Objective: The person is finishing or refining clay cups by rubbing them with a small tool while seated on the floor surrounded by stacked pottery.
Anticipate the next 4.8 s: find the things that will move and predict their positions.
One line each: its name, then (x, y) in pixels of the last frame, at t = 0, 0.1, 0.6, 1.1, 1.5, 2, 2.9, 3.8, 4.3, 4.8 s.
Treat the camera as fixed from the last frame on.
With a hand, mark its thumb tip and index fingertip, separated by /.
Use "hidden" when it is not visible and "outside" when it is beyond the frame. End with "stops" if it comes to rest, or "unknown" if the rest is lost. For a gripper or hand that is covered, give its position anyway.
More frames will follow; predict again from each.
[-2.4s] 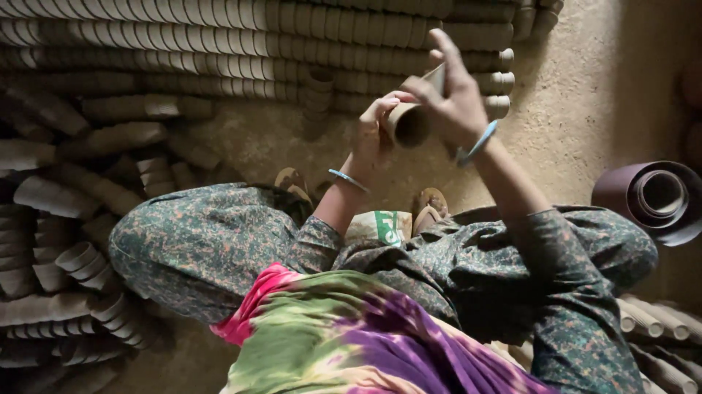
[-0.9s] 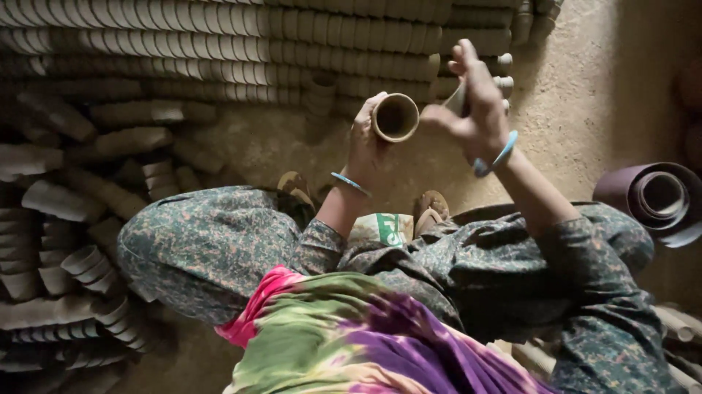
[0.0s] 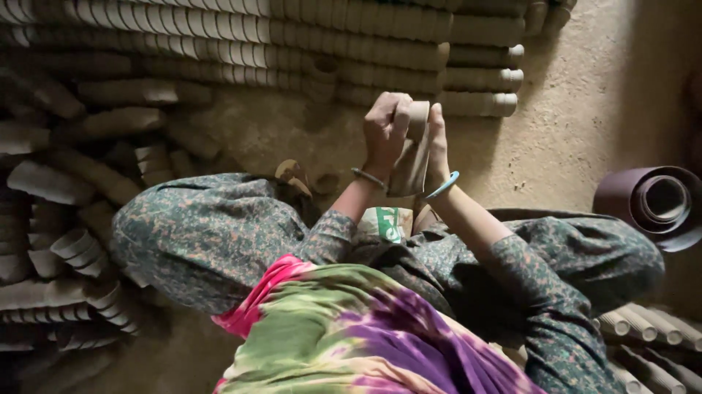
piece of sandpaper: (411, 164) (414, 166) (427, 173) (428, 175) (450, 156) (419, 121) (466, 134) (453, 97) (463, 135) (448, 147)
small clay cup: (322, 69) (322, 69) (322, 69) (322, 77) (358, 70) (419, 124) hidden (448, 137) (443, 126) (437, 113)
left hand: (404, 98)/(408, 102) (404, 97)/(398, 94) (374, 147)/(367, 134) (338, 83)/(328, 79) (333, 62)/(345, 55) (416, 105)/(427, 110) (417, 100)/(427, 112) (425, 117)/(432, 125) (431, 120)/(440, 124) (399, 94)/(410, 95)
right hand: (437, 107)/(398, 110) (429, 111)/(394, 121) (431, 125)/(416, 128) (432, 127)/(417, 127) (477, 110)/(450, 102) (386, 143)/(404, 77) (385, 169)/(401, 103) (439, 86)/(451, 59) (370, 147)/(402, 79) (448, 91)/(452, 90)

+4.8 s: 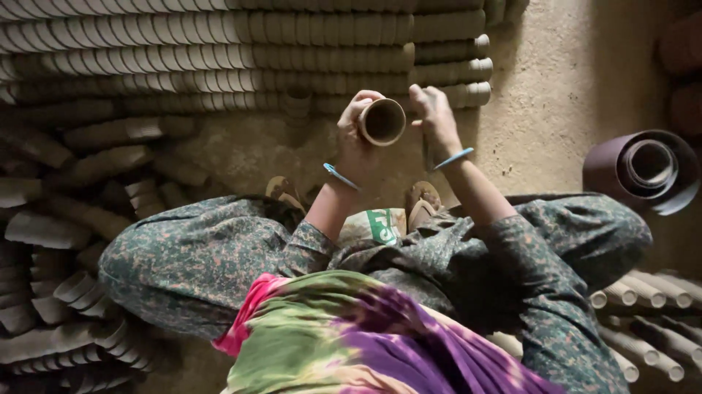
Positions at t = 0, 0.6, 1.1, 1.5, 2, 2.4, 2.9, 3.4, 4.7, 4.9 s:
piece of sandpaper: (427, 144) (387, 118) (402, 97) (430, 131) (392, 164) (416, 161) (437, 133) (436, 144) (438, 152) (440, 152)
small clay cup: (382, 121) (385, 129) (387, 135) (386, 131) (384, 126) (355, 109) (342, 118) hidden (359, 124) (359, 124)
small clay cup: (297, 102) (297, 102) (297, 102) (297, 102) (297, 102) (297, 102) (297, 102) (297, 102) (286, 91) (275, 77)
left hand: (367, 100)/(378, 99) (393, 110)/(405, 115) (392, 112)/(401, 120) (403, 135)/(398, 113) (399, 113)/(395, 109) (350, 92)/(365, 95) (355, 125)/(350, 112) (361, 165)/(341, 141) (309, 100)/(303, 101) (299, 74)/(291, 78)
right hand: (417, 89)/(423, 87) (356, 133)/(378, 71) (385, 88)/(405, 57) (350, 179)/(347, 122) (411, 105)/(387, 106) (447, 116)/(423, 102) (469, 88)/(453, 64) (462, 99)/(445, 81) (467, 106)/(440, 90) (477, 105)/(443, 92)

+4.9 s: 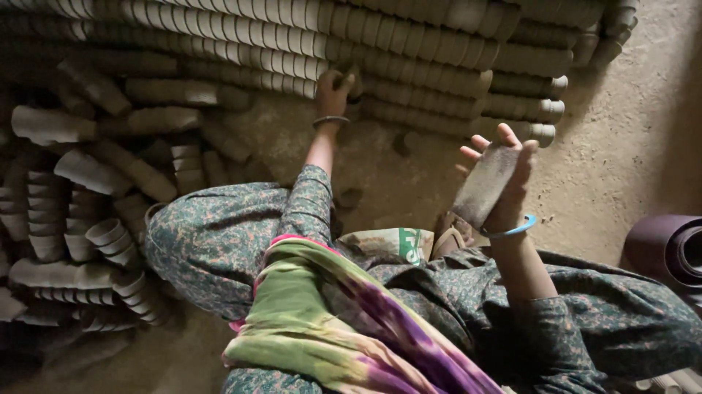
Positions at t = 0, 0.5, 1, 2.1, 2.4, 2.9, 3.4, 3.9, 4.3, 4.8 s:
piece of sandpaper: (485, 186) (465, 159) (474, 122) (477, 163) (446, 156) (470, 152) (442, 148) (461, 168) (470, 162) (465, 143)
small clay cup: (341, 83) (449, 140) (476, 160) (489, 160) (488, 162) (487, 165) (472, 158) (458, 151) (462, 140) (472, 143)
left hand: (353, 75)/(343, 77) (419, 102)/(429, 114) (448, 130)/(454, 145) (445, 122)/(459, 132) (446, 131)/(458, 125) (448, 128)/(460, 136) (447, 141)/(455, 141) (439, 115)/(448, 127) (434, 103)/(453, 116) (441, 117)/(448, 130)
right hand: (537, 150)/(500, 126) (419, 183)/(459, 110) (450, 116)/(474, 83) (501, 103)/(498, 106) (418, 153)/(466, 99) (492, 101)/(478, 102) (403, 160)/(448, 100) (468, 115)/(443, 122) (427, 163)/(486, 91) (430, 146)/(466, 100)

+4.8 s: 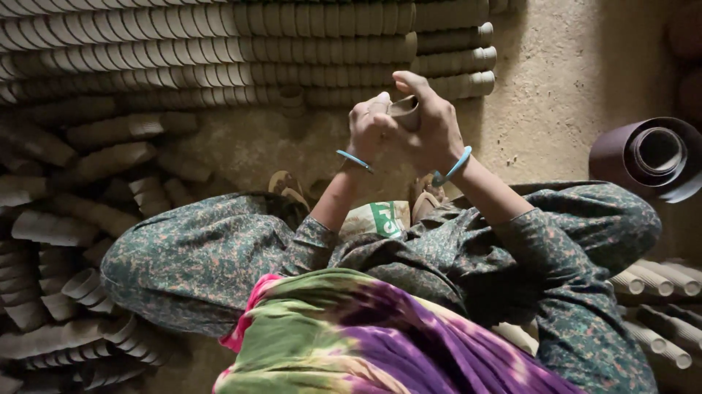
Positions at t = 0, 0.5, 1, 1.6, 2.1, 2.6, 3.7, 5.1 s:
piece of sandpaper: (409, 116) (429, 155) (435, 90) (418, 147) (403, 151) (472, 98) (450, 118) (404, 98)
small clay cup: (399, 112) (414, 138) (414, 127) (404, 131) (404, 107) (364, 106) (355, 110) (355, 110)
small clay cup: (291, 98) (291, 98) (291, 98) (291, 98) (291, 98) (291, 98) (290, 108) (396, 127)
left hand: (382, 96)/(395, 107) (393, 108)/(401, 117) (397, 107)/(413, 93) (392, 106)/(399, 113) (396, 98)/(395, 91) (381, 103)/(382, 93) (307, 115)/(292, 101) (391, 112)/(403, 117)
right hand: (377, 126)/(399, 73) (402, 73)/(387, 95) (423, 74)/(435, 46) (403, 79)/(402, 71) (445, 79)/(392, 92) (528, 42)/(495, 28) (489, 63)/(461, 55) (384, 89)/(387, 62)

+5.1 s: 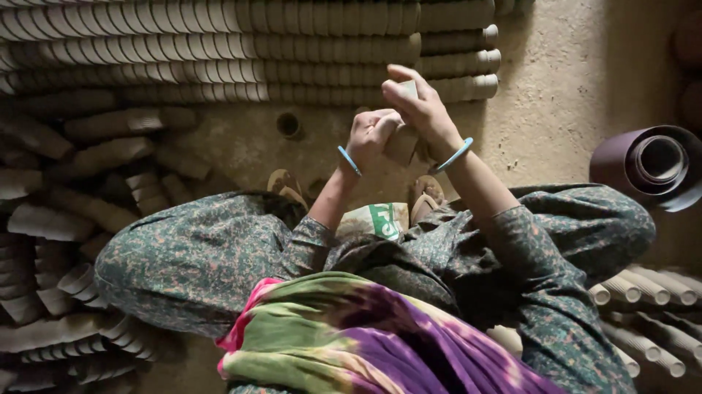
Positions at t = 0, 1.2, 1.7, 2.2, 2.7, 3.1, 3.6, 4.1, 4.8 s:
piece of sandpaper: (407, 104) (404, 135) (406, 84) (417, 88) (380, 114) (405, 84) (368, 110) (403, 143) (391, 91)
small clay cup: (399, 140) (383, 134) (396, 146) (378, 141) (382, 145) (385, 147) (375, 139) (360, 125) (377, 134)
left hand: (393, 117)/(405, 123) (385, 101)/(396, 114) (396, 117)/(412, 122) (400, 137)/(398, 124) (384, 110)/(404, 102) (391, 113)/(399, 124) (386, 110)/(396, 122) (364, 93)/(382, 106) (383, 102)/(396, 106)
right hand: (387, 95)/(391, 67) (376, 186)/(386, 99) (384, 92)/(415, 40) (406, 82)/(417, 62) (355, 126)/(389, 58) (385, 85)/(412, 46) (347, 126)/(372, 59) (404, 75)/(372, 92) (374, 95)/(402, 45)

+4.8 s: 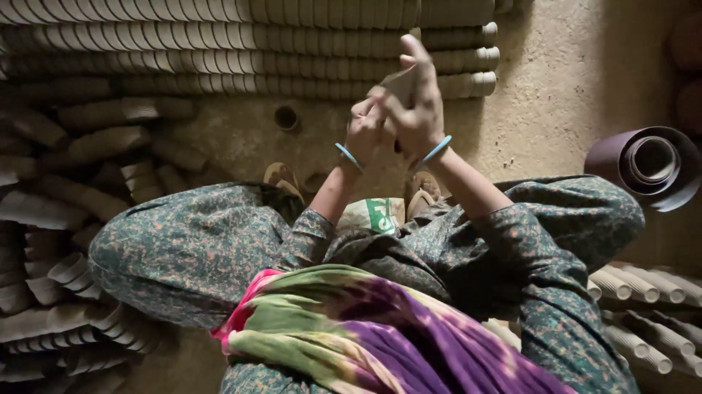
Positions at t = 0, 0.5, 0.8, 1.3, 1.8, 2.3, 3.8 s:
piece of sandpaper: (397, 90) (420, 136) (444, 123) (439, 129) (436, 133) (431, 140) (376, 128)
small clay cup: (391, 129) (369, 114) (355, 93) (358, 101) stops
small clay cup: (285, 117) (285, 117) (285, 117) (285, 117) (291, 116) (289, 121) (370, 117)
left hand: (388, 101)/(401, 106) (363, 92)/(388, 99) (365, 79)/(351, 63) (375, 114)/(372, 89) (307, 125)/(279, 108) (301, 129)/(281, 116) (393, 105)/(401, 118)
right hand: (380, 94)/(409, 44) (441, 89)/(420, 83) (468, 72)/(457, 63) (453, 77)/(448, 67) (447, 81)/(442, 70) (442, 87)/(436, 75) (346, 144)/(380, 74)

